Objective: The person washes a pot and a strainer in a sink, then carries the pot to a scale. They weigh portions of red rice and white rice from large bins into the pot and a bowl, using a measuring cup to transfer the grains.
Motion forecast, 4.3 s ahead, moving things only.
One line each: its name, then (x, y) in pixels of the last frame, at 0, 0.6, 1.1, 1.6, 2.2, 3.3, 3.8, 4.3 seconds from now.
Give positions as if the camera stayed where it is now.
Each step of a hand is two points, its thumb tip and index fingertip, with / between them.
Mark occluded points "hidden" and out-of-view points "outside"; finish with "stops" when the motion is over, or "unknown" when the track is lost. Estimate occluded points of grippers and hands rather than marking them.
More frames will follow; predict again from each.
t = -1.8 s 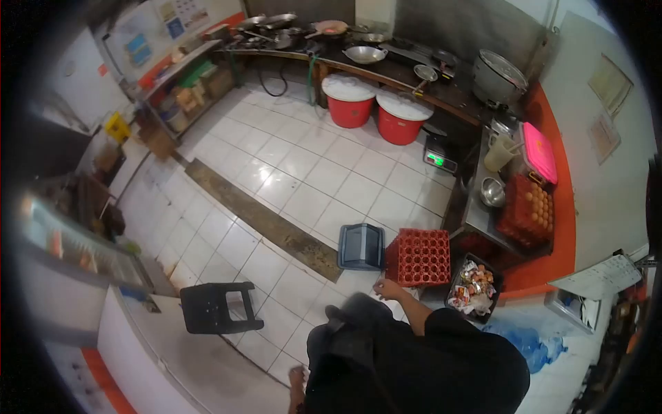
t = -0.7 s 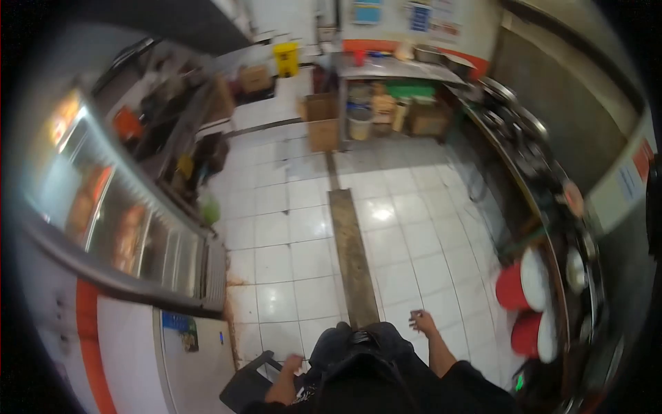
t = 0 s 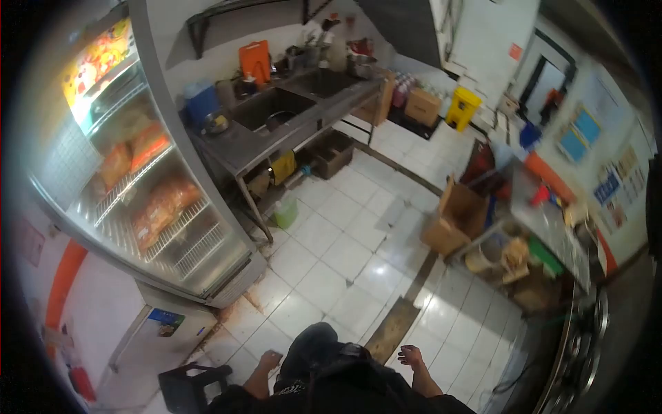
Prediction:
black-lined metal pot: (279, 121) (279, 121) (279, 121) (288, 132) (280, 114) (281, 116) (289, 154) (287, 148)
left hand: (283, 358)/(279, 358) (292, 191)/(286, 186) (272, 123)/(264, 126) (268, 126)/(261, 129) (271, 131)/(263, 133) stops
right hand: (401, 347)/(401, 347) (382, 199)/(382, 201) (321, 98)/(319, 99) (289, 130)/(290, 130) (265, 120)/(264, 121) (272, 116)/(272, 116) (288, 155)/(286, 159) (280, 149)/(281, 150)

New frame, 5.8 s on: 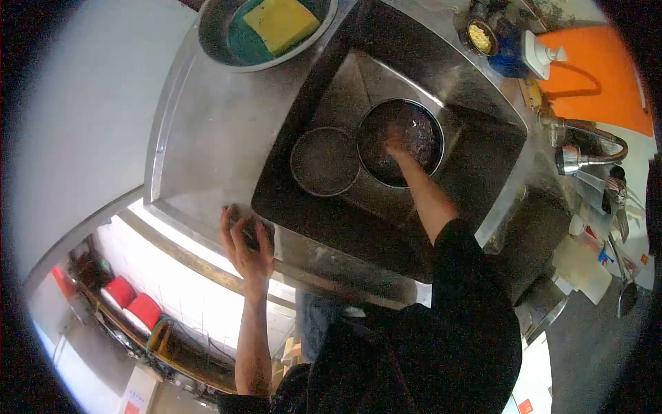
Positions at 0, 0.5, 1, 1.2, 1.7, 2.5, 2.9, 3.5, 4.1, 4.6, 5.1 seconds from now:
black-lined metal pot: (400, 143) (399, 144) (391, 133) (388, 133) (387, 126) (401, 118) (377, 103) (380, 109) (385, 114) (393, 124) (394, 129)
left hand: (257, 224)/(248, 218) (256, 223)/(248, 219) (263, 224)/(244, 215) (261, 223)/(247, 217) (259, 227)/(253, 222) (258, 225)/(252, 223) (258, 225)/(251, 221) (338, 119)/(334, 100) (344, 113)/(340, 92) (351, 124)/(345, 103) (354, 126)/(351, 102)
right hand: (394, 135)/(390, 124) (389, 147)/(391, 141) (376, 140)/(378, 133) (387, 115)/(387, 116) (382, 110)/(382, 111) (408, 93)/(413, 96) (361, 96)/(367, 87) (355, 101)/(360, 94) (354, 117)/(362, 105) (366, 114)/(370, 104) (370, 116)/(378, 110)

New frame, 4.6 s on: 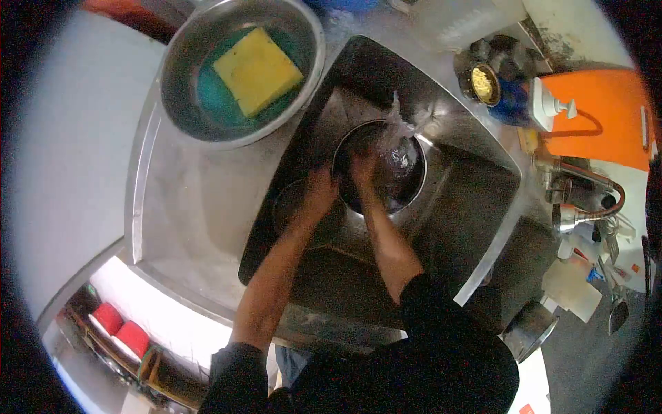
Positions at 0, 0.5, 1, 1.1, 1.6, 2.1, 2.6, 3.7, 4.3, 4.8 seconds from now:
black-lined metal pot: (380, 168) (381, 173) (381, 172) (380, 169) (380, 171) (384, 169) (382, 169) (385, 167) (386, 168) (393, 173)
left hand: (336, 172)/(330, 149) (339, 175)/(337, 149) (340, 179)/(333, 157) (347, 172)/(338, 151) (339, 181)/(335, 153) (340, 177)/(338, 149) (346, 176)/(335, 148) (348, 177)/(336, 150) (354, 176)/(339, 148) (363, 180)/(349, 150)
right hand: (352, 156)/(356, 144) (356, 157)/(363, 149) (358, 153)/(366, 146) (356, 155)/(365, 147) (360, 150)/(368, 142) (358, 153)/(366, 150) (381, 177)/(386, 172) (392, 163)/(393, 163) (379, 178)/(380, 168) (384, 186)/(384, 178)

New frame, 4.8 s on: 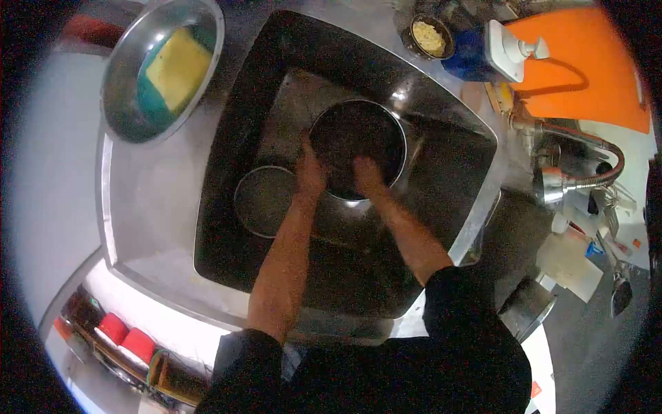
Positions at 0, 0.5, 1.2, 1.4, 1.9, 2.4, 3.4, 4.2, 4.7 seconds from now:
black-lined metal pot: (357, 150) (358, 149) (361, 149) (363, 150) (364, 144) (363, 146) (450, 320) (476, 271) (483, 278)
steel wool scrubber: hidden hidden hidden hidden hidden (386, 188) (468, 340) (488, 305) (508, 289)
left hand: (322, 161)/(302, 131) (320, 161)/(302, 132) (324, 166)/(306, 137) (320, 162)/(307, 138) (326, 163)/(308, 136) (335, 157)/(321, 138) (402, 351)/(415, 318) (456, 258)/(455, 246) (465, 264)/(463, 255)
right hand: (353, 165)/(353, 157) (360, 161)/(361, 159) (362, 169)/(359, 160) (354, 154)/(351, 145) (354, 137)/(359, 124) (382, 186)/(386, 176) (457, 342)/(470, 321) (494, 298)/(494, 294) (508, 280)/(508, 281)

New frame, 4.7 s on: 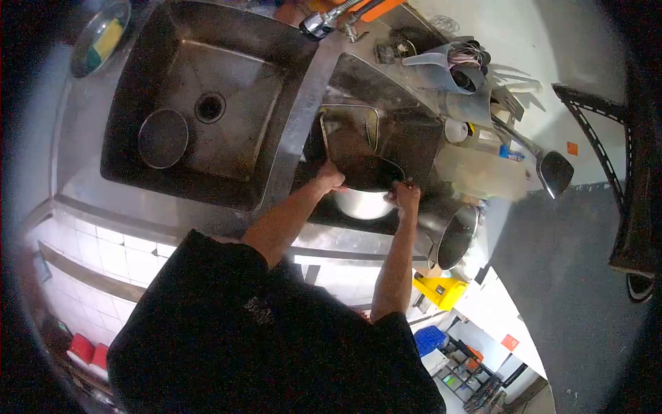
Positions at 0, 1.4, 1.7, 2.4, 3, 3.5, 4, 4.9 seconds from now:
black-lined metal pot: (367, 186) (301, 144) (210, 119) (197, 110) (231, 111) (213, 73) (191, 114) (205, 113)
steel wool scrubber: (398, 193) (411, 210) (253, 96) (183, 100) (222, 88) (282, 58) (198, 89) hidden
left hand: (344, 175)/(342, 169) (242, 171)/(234, 142) (177, 161)/(173, 145) (166, 148)/(166, 129) (180, 126)/(187, 107) (162, 77)/(170, 35) (147, 107)/(152, 82) (166, 117)/(163, 103)
right hand: (394, 182)/(396, 184) (417, 208)/(442, 189) (218, 106)/(243, 84) (153, 105)/(164, 88) (202, 96)/(206, 88) (259, 78)/(265, 80) (189, 89)/(195, 80) (221, 24)/(229, 14)

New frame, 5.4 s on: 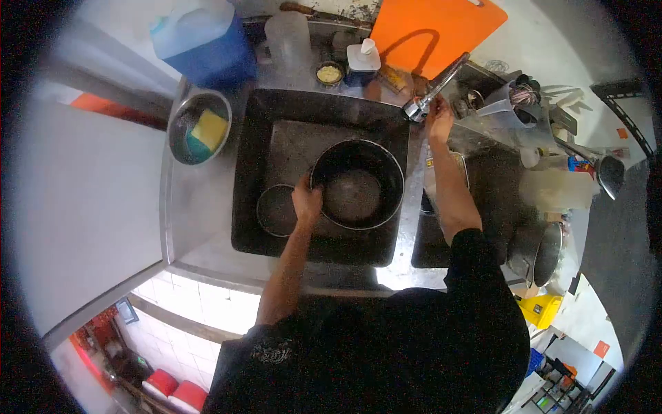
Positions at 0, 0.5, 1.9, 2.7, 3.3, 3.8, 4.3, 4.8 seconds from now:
black-lined metal pot: (357, 184) (350, 170) (360, 143) (352, 168) (362, 166) (355, 160) (350, 166) (343, 166)
left hand: (316, 186)/(310, 172) (312, 178)/(308, 170) (391, 122)/(400, 134) (321, 189)/(316, 172) (327, 195)/(310, 172) (328, 192)/(307, 163) (328, 195)/(312, 171) (320, 198)/(300, 170)
right hand: (425, 107)/(435, 98) (376, 175)/(402, 158) (383, 176)/(391, 160) (406, 104)/(421, 92) (333, 174)/(335, 158) (358, 161)/(362, 142) (355, 179)/(352, 171) (350, 196)/(350, 191)

